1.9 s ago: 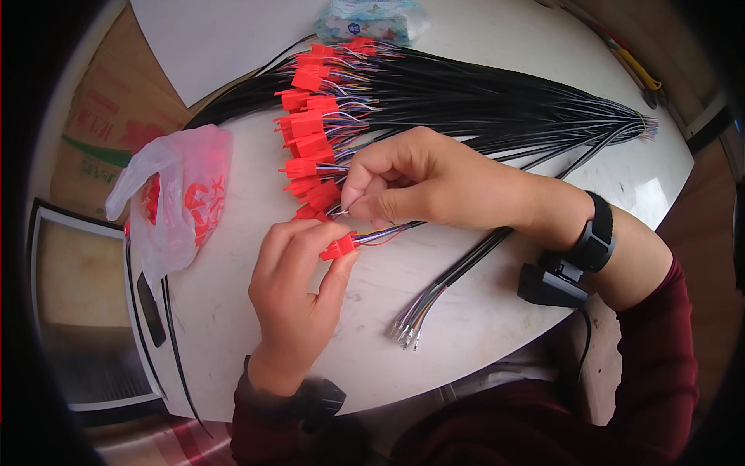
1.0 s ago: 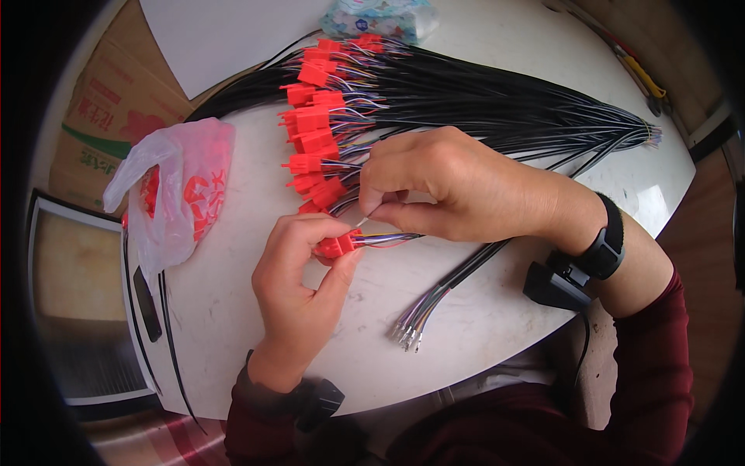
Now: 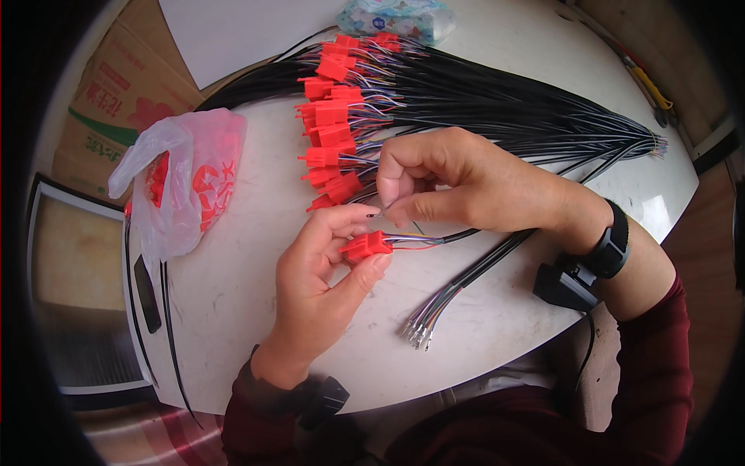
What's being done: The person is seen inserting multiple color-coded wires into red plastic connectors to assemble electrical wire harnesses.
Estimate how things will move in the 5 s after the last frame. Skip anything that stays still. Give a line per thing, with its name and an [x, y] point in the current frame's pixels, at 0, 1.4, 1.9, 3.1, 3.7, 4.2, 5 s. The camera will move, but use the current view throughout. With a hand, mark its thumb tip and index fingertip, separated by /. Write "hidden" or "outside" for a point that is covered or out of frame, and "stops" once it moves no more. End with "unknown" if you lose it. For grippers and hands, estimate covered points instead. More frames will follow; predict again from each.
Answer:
black cable with red connector: [370, 245] [359, 243] [359, 240] [363, 239] [346, 220] [331, 219] [326, 215]
left hand: [383, 259]/[370, 213] [364, 254]/[353, 225] [370, 251]/[359, 223] [372, 252]/[364, 221] [361, 234]/[351, 202] [317, 212]/[299, 172] [421, 289]/[409, 286]
right hand: [395, 220]/[399, 208] [419, 237]/[411, 217] [408, 233]/[407, 218] [399, 229]/[405, 231] [401, 216]/[402, 214] [414, 137]/[402, 122] [394, 180]/[396, 167]

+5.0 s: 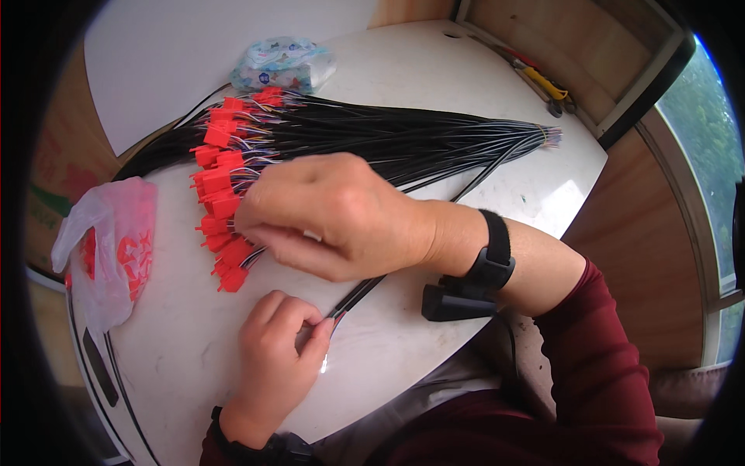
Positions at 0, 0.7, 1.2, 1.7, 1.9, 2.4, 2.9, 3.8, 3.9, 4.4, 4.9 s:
black cable with metal-tipped colored wires: [350, 296] [392, 256] [317, 257] [288, 273] [294, 285] [283, 261] [298, 257] [289, 261] stops
left hand: [327, 326]/[313, 326] [321, 294]/[308, 266] [282, 272]/[281, 262] [243, 260]/[281, 261] [246, 258]/[287, 265] [260, 269]/[292, 266] [274, 274]/[274, 263] [269, 273]/[271, 267] [268, 272]/[270, 264] [272, 275]/[270, 260] [287, 287]/[272, 259]
right hand: [265, 238]/[264, 226] [291, 387]/[277, 371] [275, 237]/[286, 228] [317, 269]/[330, 266] [316, 272]/[334, 270] [307, 245]/[309, 258] [300, 243]/[304, 260] [301, 247]/[306, 255] stops

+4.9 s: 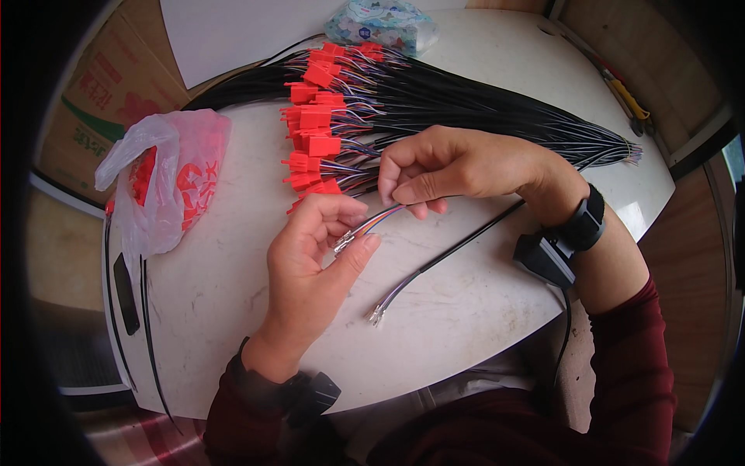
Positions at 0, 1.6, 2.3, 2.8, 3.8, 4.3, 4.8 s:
left hand: [371, 240]/[361, 208] [363, 232]/[355, 208] [349, 224]/[348, 213] [357, 225]/[348, 222] [372, 230]/[371, 218] [377, 236]/[378, 230] [370, 236]/[375, 220]
right hand: [395, 198]/[397, 209] [407, 205]/[415, 217] [409, 214]/[413, 217] [409, 214]/[413, 215] [413, 226]/[413, 221] stops

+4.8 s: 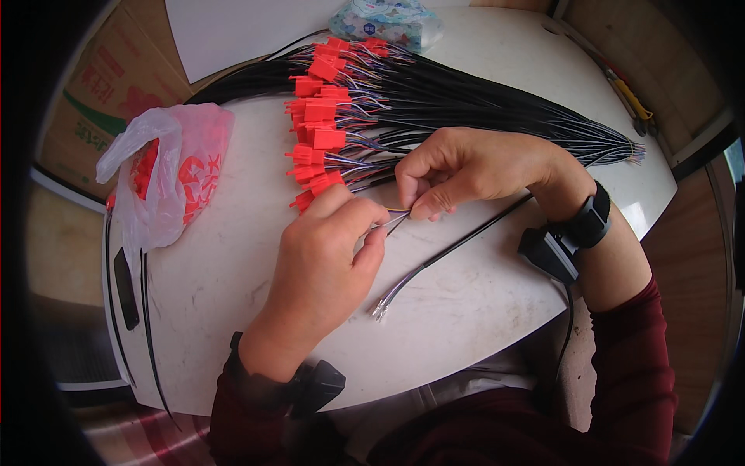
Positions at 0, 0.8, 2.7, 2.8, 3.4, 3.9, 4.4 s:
left hand: [374, 230]/[380, 214] [375, 224]/[374, 219] [383, 225]/[382, 219] [383, 225]/[382, 219] [368, 231]/[371, 220] [363, 234]/[370, 221] [356, 223]/[361, 205]

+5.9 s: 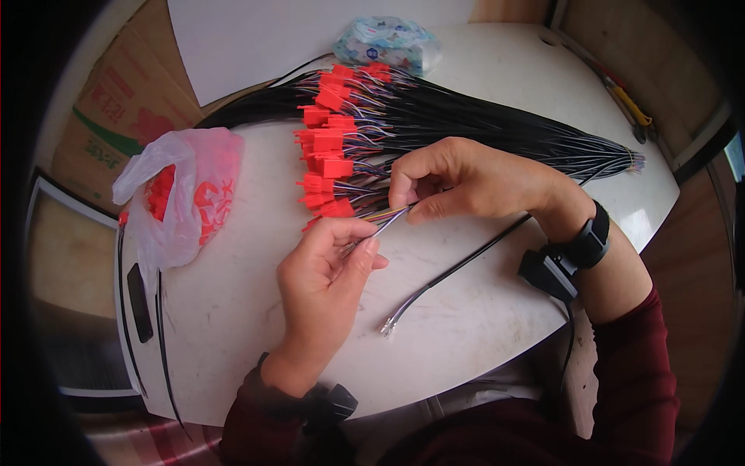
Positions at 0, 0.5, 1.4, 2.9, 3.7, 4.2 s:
black cable with metal-tipped colored wires: [398, 212] [390, 215] [400, 213] [410, 219] [411, 220] [409, 225]
left hand: [372, 243]/[370, 231] [368, 236]/[368, 223] [370, 235]/[365, 218] [360, 231]/[366, 223] [362, 232]/[357, 208] [366, 231]/[362, 214]
right hand: [414, 225]/[405, 215] [406, 217]/[405, 211] [399, 200]/[404, 215] [400, 212]/[403, 225] [400, 213]/[403, 226] [392, 202]/[379, 199]

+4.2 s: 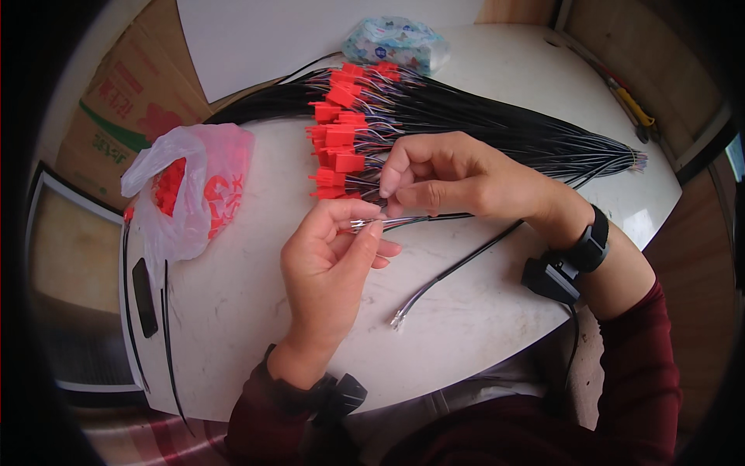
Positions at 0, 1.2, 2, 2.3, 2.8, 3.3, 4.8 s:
black cable with metal-tipped colored wires: [419, 218] [422, 231] [424, 242] [422, 244] [417, 234] [414, 232] [401, 241]
left hand: [378, 223]/[374, 208] [379, 227]/[376, 212] [381, 236]/[382, 225] [375, 234]/[374, 218] [256, 207]/[256, 191] [269, 257]/[263, 244] [209, 181]/[211, 168]
right hand: [403, 196]/[391, 193] [403, 224]/[400, 230] [403, 235]/[402, 232] [405, 231]/[399, 235] [399, 222]/[407, 231] [397, 225]/[405, 230] [391, 236]/[399, 238]

